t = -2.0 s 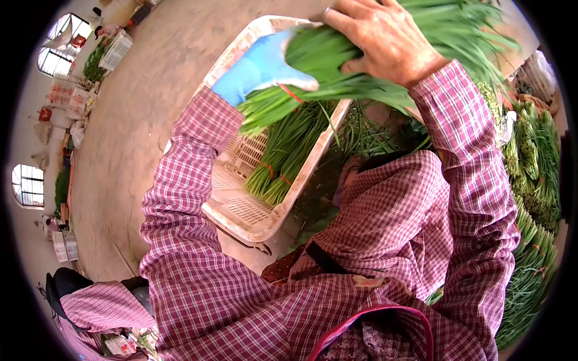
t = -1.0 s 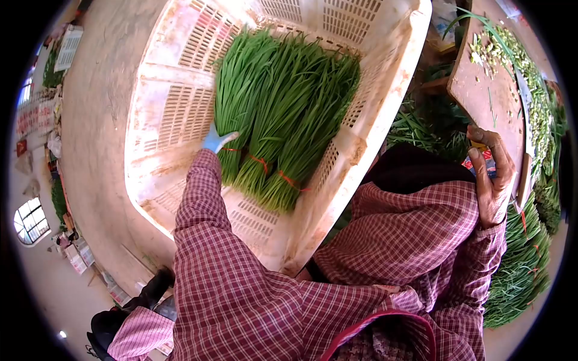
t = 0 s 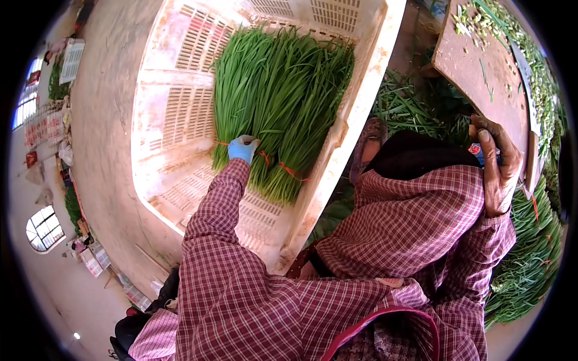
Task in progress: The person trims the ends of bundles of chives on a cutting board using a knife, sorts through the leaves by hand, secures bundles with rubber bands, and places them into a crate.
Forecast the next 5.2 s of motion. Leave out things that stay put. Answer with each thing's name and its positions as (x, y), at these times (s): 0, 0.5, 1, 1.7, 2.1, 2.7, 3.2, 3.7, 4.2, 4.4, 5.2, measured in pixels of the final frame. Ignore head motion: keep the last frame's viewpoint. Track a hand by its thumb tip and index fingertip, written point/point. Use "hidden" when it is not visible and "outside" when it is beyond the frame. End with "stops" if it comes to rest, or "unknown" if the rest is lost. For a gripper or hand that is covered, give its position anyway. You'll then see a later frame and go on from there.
chive bundle with red band: (235, 97) (235, 97) (235, 97) (235, 97) (235, 97) (235, 97) (235, 97) (235, 97) (235, 97) (235, 97) (246, 92)
left hand: (258, 141)/(253, 139) (254, 130)/(252, 131) (294, 140)/(310, 143) (280, 125)/(262, 97) (267, 112)/(257, 99) (256, 51)/(248, 46) (276, 131)/(282, 124) (275, 131)/(276, 129) (307, 111)/(322, 94) (236, 98)/(215, 96) (248, 111)/(225, 104)
right hand: (483, 131)/(476, 118) (483, 131)/(475, 119) (483, 130)/(474, 120) (486, 135)/(476, 126) (487, 132)/(475, 124) (490, 134)/(478, 124) (488, 133)/(476, 123) (490, 136)/(478, 126) (491, 137)/(478, 126) (493, 141)/(482, 132) (491, 145)/(483, 137)

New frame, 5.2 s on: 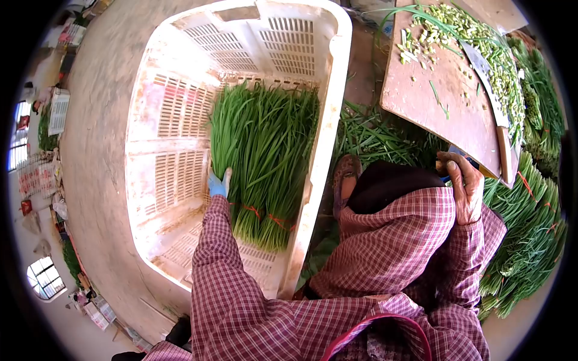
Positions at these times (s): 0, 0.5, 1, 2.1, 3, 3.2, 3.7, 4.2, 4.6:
chive bundle with red band: hidden hidden hidden (515, 179) (488, 154) (494, 156) (553, 184) hidden (408, 78)
knife with wooden handle: (497, 112) (497, 112) (497, 112) (497, 112) (497, 112) (497, 112) (497, 112) (497, 112) (487, 91)
left hand: (230, 168)/(208, 163) (281, 108)/(280, 104) (284, 101)/(280, 101) (458, 57)/(424, 17) (477, 185)/(479, 153) (479, 176)/(482, 147) unknown
right hand: (450, 161)/(442, 155) (456, 173)/(451, 164) (455, 170)/(451, 162) (501, 218)/(503, 213) (487, 154)/(499, 160) (495, 161)/(499, 165) unknown

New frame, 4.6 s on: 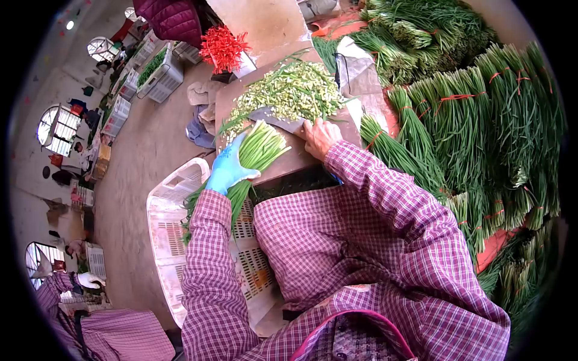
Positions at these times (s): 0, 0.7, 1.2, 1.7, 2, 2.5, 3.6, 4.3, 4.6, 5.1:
chive bundle with red band: (230, 180) (220, 180) (218, 179) (219, 180) (218, 180) (217, 179) (219, 187) (204, 237) stops
knife with wooden handle: (291, 125) (293, 129) (292, 140) (288, 137) (291, 139) (281, 133) (291, 129) stops
left hand: (258, 177)/(242, 132) (274, 157)/(246, 121) (273, 153)/(253, 126) (273, 153)/(256, 128) (274, 151)/(256, 127) (274, 152)/(256, 126) (248, 206)/(256, 193) (225, 261)/(217, 247) (228, 263)/(219, 248) (225, 264)/(227, 250)
right hand: (305, 142)/(311, 128) (311, 154)/(320, 146) (308, 161)/(318, 156) (301, 153)/(311, 145) (302, 153)/(312, 147) (285, 148)/(292, 138) (242, 188)/(212, 161) (215, 245)/(207, 239) (222, 263)/(220, 252) (235, 319)/(240, 319)

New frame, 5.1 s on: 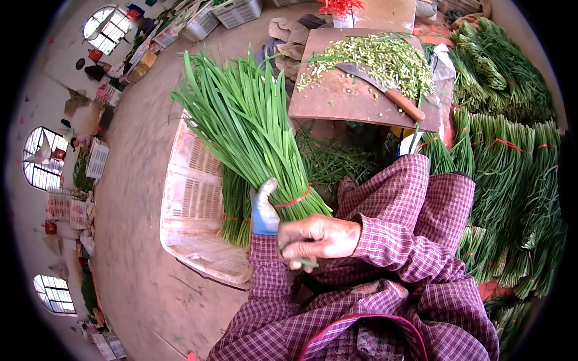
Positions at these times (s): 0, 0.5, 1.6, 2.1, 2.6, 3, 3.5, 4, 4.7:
chive bundle with red band: (260, 149) (264, 153) (262, 158) (251, 160) (245, 159) (246, 156) (274, 151) (275, 150) (276, 160)
left hand: (270, 184)/(274, 171) (264, 187)/(269, 178) (253, 187)/(272, 168) (259, 194)/(274, 169) (245, 188)/(263, 167) (260, 188)/(261, 170) (261, 183)/(265, 168) (259, 188)/(259, 173) (265, 197)/(262, 182)
right hand: (284, 243)/(285, 247) (316, 132)/(316, 126) (300, 183)/(297, 177) (291, 186)/(299, 176) (289, 193)/(295, 186) (295, 197)/(304, 144) (295, 146)/(298, 131) (303, 141)/(303, 128) (345, 89)/(345, 77)

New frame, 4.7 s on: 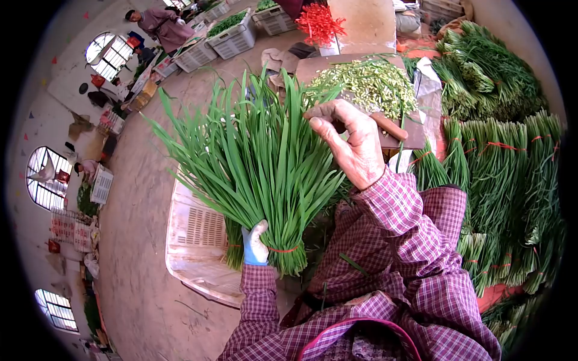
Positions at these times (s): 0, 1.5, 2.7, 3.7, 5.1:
chive bundle with red band: (269, 190) (271, 188) (275, 193) (277, 198) (241, 181)
left hand: (261, 224)/(258, 210) (263, 231)/(262, 213) (264, 234)/(254, 213) (266, 234)/(256, 214) (233, 206)/(238, 196)
right hand: (315, 126)/(315, 115) (326, 131)/(336, 107) (324, 93)/(325, 75) (334, 83)/(343, 89) (344, 147)/(364, 118)

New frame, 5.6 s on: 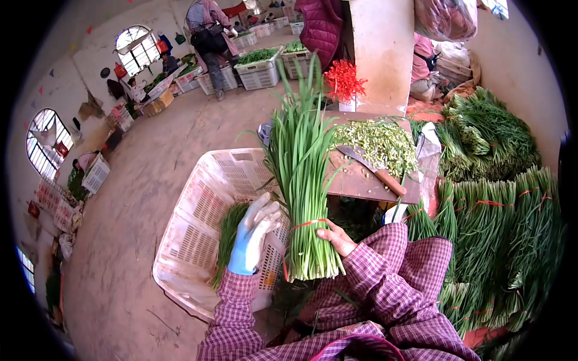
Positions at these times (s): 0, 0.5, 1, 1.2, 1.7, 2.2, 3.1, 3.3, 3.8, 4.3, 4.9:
chive bundle with red band: (303, 185) (289, 201) (288, 218) (290, 224) (293, 226) (291, 226) (296, 236) stops
left hand: (265, 216)/(267, 199) (263, 203)/(282, 198) (279, 229)/(279, 217) (284, 232)/(282, 221) (286, 232)/(285, 223) (274, 233)/(276, 225) (286, 239)/(288, 232) (284, 241)/(286, 233) (282, 240)/(286, 233) (282, 241)/(284, 235) (274, 245)/(279, 236)
right hand: (316, 231)/(311, 218) (318, 248)/(293, 247) (313, 234)/(317, 227) (321, 220)/(328, 221) (305, 232)/(313, 230) (288, 276)/(288, 285) (312, 205)/(310, 199) (306, 202)/(300, 196) (312, 190)/(317, 183) (299, 219)/(300, 198) (311, 203)/(309, 179)

